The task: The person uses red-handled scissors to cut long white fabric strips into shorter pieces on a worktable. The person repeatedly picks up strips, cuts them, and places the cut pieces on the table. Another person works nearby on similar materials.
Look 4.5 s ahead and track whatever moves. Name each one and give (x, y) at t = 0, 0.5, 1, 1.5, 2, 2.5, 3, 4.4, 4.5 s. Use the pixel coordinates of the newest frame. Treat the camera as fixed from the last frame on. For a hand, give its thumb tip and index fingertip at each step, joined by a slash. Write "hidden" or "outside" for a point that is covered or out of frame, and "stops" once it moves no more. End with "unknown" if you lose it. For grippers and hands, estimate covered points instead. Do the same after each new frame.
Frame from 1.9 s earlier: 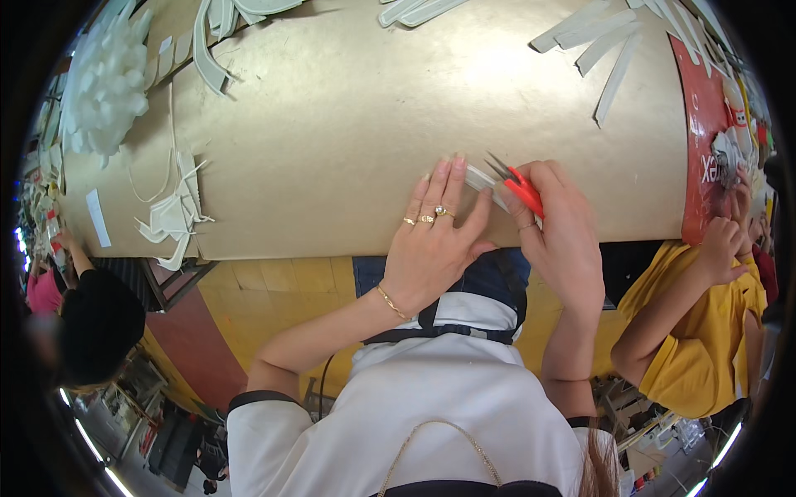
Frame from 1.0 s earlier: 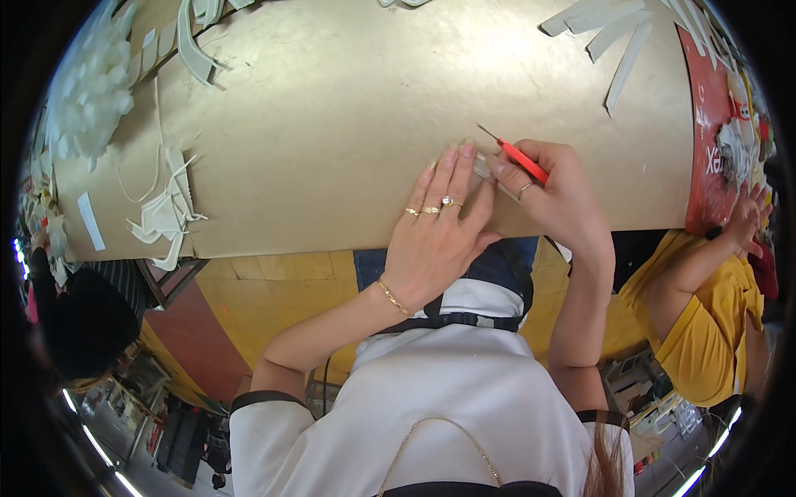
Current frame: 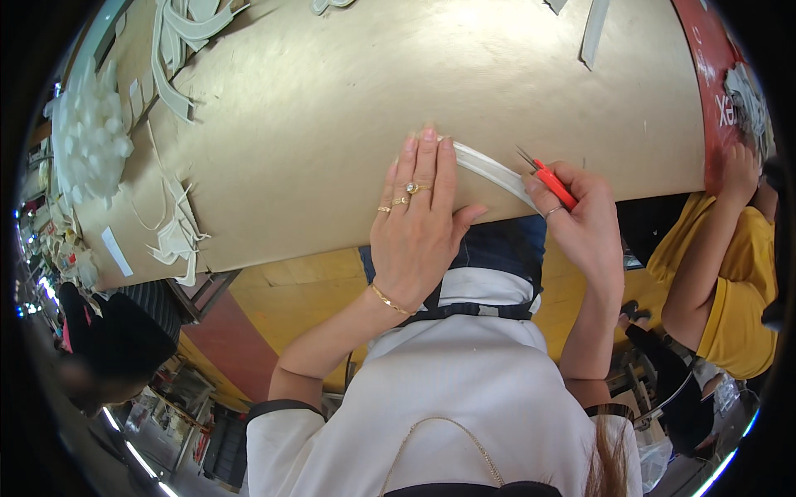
red-handled thread scissors: (551, 183) (540, 183) (596, 213) (589, 172) (512, 131) (511, 134) (480, 140) (581, 175) (581, 174)
curved white fabric strip: (485, 166) (466, 160) (502, 176) (452, 140) (445, 133) (444, 148) (432, 149) (446, 155) (446, 152)
thin white tape cord: (500, 168) (495, 166) (550, 184) (529, 133) (487, 144) hidden hidden (529, 162) (529, 160)
left hand: (483, 203)/(444, 140) (471, 210)/(485, 163) (471, 189)/(479, 165) (427, 180)/(442, 139) (470, 208)/(475, 148) (496, 224)/(479, 159) (496, 221)/(476, 160) (492, 214)/(452, 145) (493, 213)/(454, 144)
right hand: (533, 183)/(541, 195) (528, 187)/(538, 192) (577, 209)/(587, 229) (569, 165)/(588, 156) (503, 144)/(518, 129) (488, 141)/(519, 152) (472, 151)/(493, 160) (567, 177)/(576, 180) (567, 178)/(575, 180)

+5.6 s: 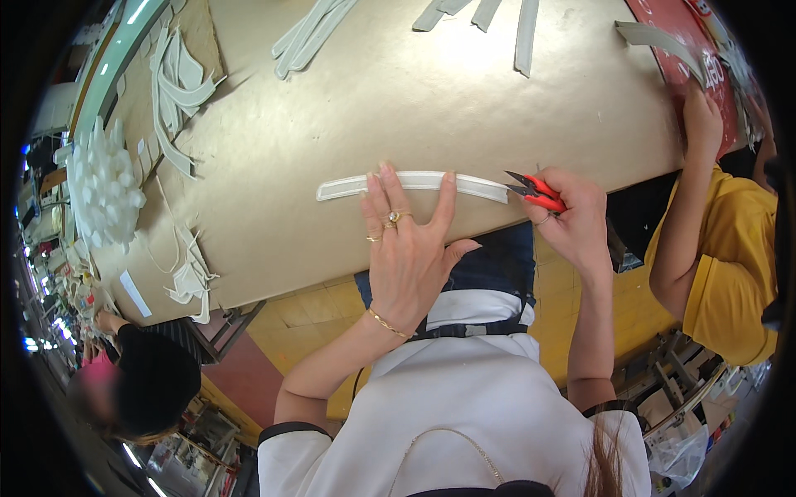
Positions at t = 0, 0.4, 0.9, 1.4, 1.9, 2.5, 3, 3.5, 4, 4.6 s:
red-handled thread scissors: (539, 193) (536, 194) (532, 196) (531, 201) (526, 200) (624, 203) (579, 63) (491, 148) (488, 145) (475, 131)
curved white fabric strip: (414, 180) (414, 180) (411, 182) (410, 181) (408, 181) (403, 179) (366, 216) (421, 125) (427, 135) (437, 141)
thin white tape cord: (494, 183) (496, 183) (495, 186) (492, 186) (486, 185) (553, 198) (556, 97) (534, 86) (537, 90) (542, 95)
left hand: (473, 242)/(450, 172) (474, 243)/(454, 173) (491, 254)/(453, 174) (498, 261)/(469, 175) (496, 260)/(492, 188) (482, 204)/(487, 173) (447, 159)/(438, 149) (428, 113)/(432, 117) (438, 121)/(443, 123) (450, 128)/(455, 125)
right hand: (528, 198)/(536, 190) (521, 200)/(536, 195) (518, 203)/(531, 192) (514, 206)/(528, 197) (518, 208)/(530, 197) (606, 196)/(626, 220) (556, 64)/(573, 77) (474, 144)/(477, 132) (469, 141)/(471, 130) (476, 137)/(472, 129)

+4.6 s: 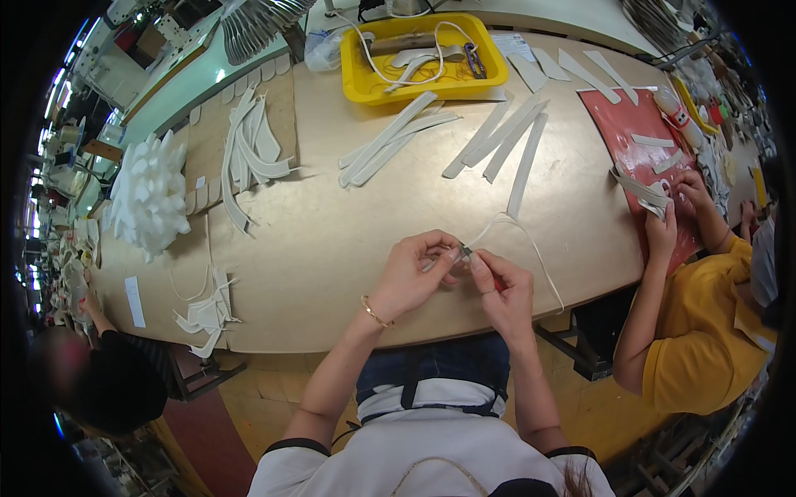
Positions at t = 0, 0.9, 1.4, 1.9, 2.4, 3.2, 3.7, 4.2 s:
red-handled thread scissors: (473, 256) (524, 192) (466, 189) (646, 373) (648, 437) hidden hidden (621, 367)
curved white fabric strip: (444, 260) (434, 222) hidden hidden hidden hidden hidden hidden
long white fabric strip: (526, 164) (526, 164) (526, 164) (526, 164) (529, 148) (539, 202) (471, 285) (473, 305)
thin white tape cord: (525, 231) (480, 188) (538, 272) (587, 356) (655, 420) hidden hidden (566, 372)
left hand: (455, 252)/(459, 250) (400, 247)/(403, 253) (429, 286)/(409, 239) (445, 302)/(439, 267) (520, 209)/(514, 197) (522, 199)/(519, 196) (449, 284)/(454, 261) (488, 323)/(486, 278)
right hand: (472, 260)/(471, 254) (494, 180)/(505, 198) (468, 201)/(480, 190) (626, 356)/(632, 353) (638, 431)/(641, 429) (661, 232)/(670, 219) (612, 273)/(622, 261) (596, 368)/(611, 351)

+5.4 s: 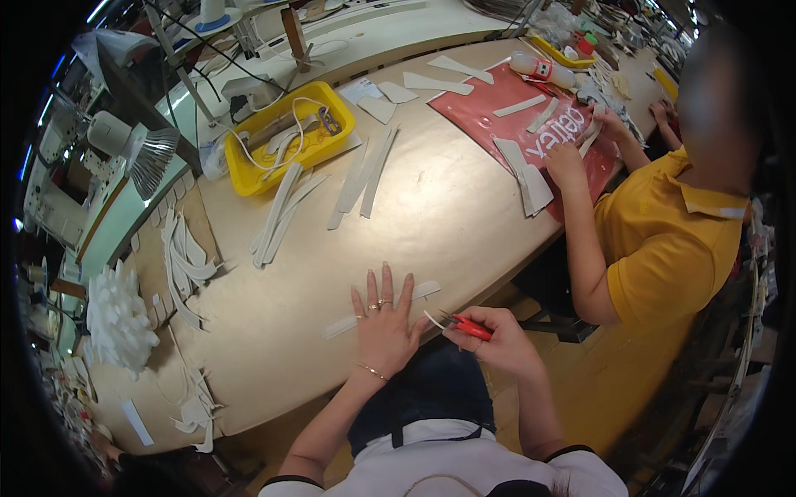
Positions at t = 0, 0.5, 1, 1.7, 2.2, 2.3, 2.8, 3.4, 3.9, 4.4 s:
red-handled thread scissors: (469, 327) (443, 318) (415, 338) (364, 335) (361, 312) (362, 310) (362, 310) (363, 309) (362, 309) (374, 309)
long white fabric strip: (383, 309) (366, 315) (366, 315) (366, 315) (376, 313) stops
thin white tape cord: (435, 321) (403, 312) (381, 341) (338, 340) (346, 323) (346, 322) (346, 322) (347, 322) (350, 320) (353, 316)
left hand: (425, 318)/(407, 275) (403, 330)/(398, 303) (368, 339)/(372, 330) (334, 346)/(332, 340) (348, 346)/(339, 329) (348, 346)/(339, 329) (348, 346)/(339, 329) (349, 347)/(339, 328) (349, 346)/(339, 320) (349, 348)/(339, 321)
right hand: (446, 335)/(448, 329) (416, 328)/(417, 324) (393, 351)/(397, 342) (356, 344)/(357, 336) (354, 319)/(365, 316) (352, 318)/(365, 315) (352, 317)/(365, 314) (352, 317)/(365, 314) (354, 315)/(365, 314) (364, 316)/(378, 315)

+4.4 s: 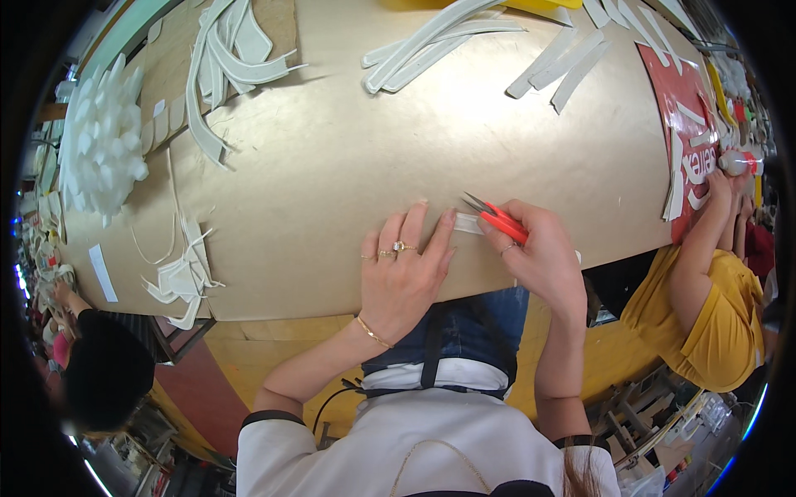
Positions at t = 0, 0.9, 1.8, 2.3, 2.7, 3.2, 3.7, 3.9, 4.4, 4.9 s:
red-handled thread scissors: (500, 220) (499, 218) (597, 252) (593, 258) (590, 261) (588, 260) (580, 278) (541, 258) (543, 231) (567, 261)
long white fabric strip: (507, 232) (506, 233) (515, 238) (518, 239) (517, 239) (511, 238) (492, 239) (465, 233) stops
thin white tape cord: (468, 215) (471, 218) (533, 235) (533, 239) (533, 240) (535, 241) (528, 246) (501, 226) (496, 224) (512, 237)
left hand: (439, 251)/(449, 214) (456, 266)/(459, 219) (472, 269)/(463, 216) (477, 273)/(468, 220) (482, 275)/(476, 222) (487, 278)/(492, 227) (473, 290)/(471, 227) (459, 292)/(438, 225) (487, 294)/(478, 237) (489, 290)/(470, 233)
right hand: (487, 224)/(498, 228) (494, 226)/(504, 230) (581, 250)/(588, 263) (576, 252)/(582, 265) (573, 255)/(579, 264) (573, 257)/(578, 260) (563, 278)/(572, 280) (525, 263)/(541, 263) (527, 232)/(540, 239) (543, 264)/(554, 255)

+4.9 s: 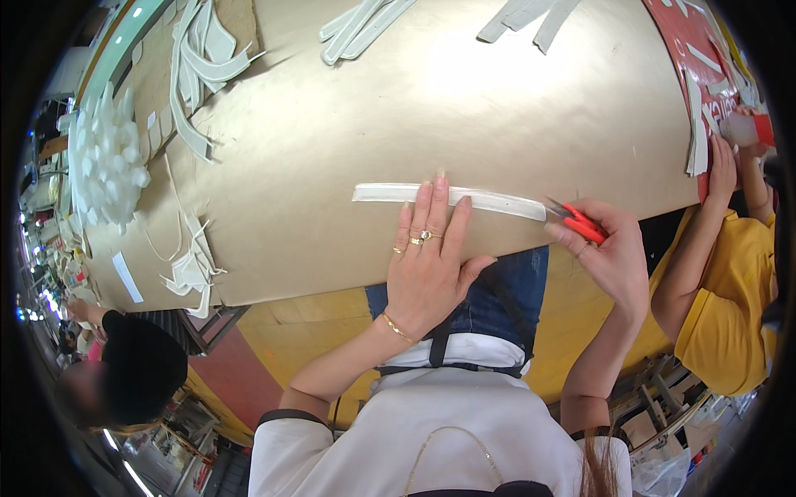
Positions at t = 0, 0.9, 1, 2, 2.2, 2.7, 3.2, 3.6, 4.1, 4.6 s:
red-handled thread scissors: (578, 222) (518, 191) (520, 193) (590, 212) (587, 215) (582, 221) (579, 220) (576, 219) (578, 222) (579, 228)
thin white tape cord: (512, 198) (470, 195) (469, 193) (537, 201) (538, 203) (540, 208) (540, 207) (541, 207) (543, 209) (543, 214)
left hand: (492, 259)/(464, 197) (501, 256)/(479, 198) (501, 257)/(476, 198) (492, 240)/(444, 185) (491, 240)/(449, 187) (483, 239)/(480, 193) (500, 253)/(489, 193) (510, 258)/(524, 199) (514, 263)/(517, 207) (518, 265)/(519, 209)
right hand: (550, 226)/(564, 217) (488, 205)/(510, 196) (488, 207)/(511, 205) (574, 211)/(590, 222) (573, 215)/(590, 224) (571, 224)/(586, 222) (570, 225)/(580, 216) (566, 224)/(578, 216) (566, 230)/(576, 222) (565, 231)/(576, 225)

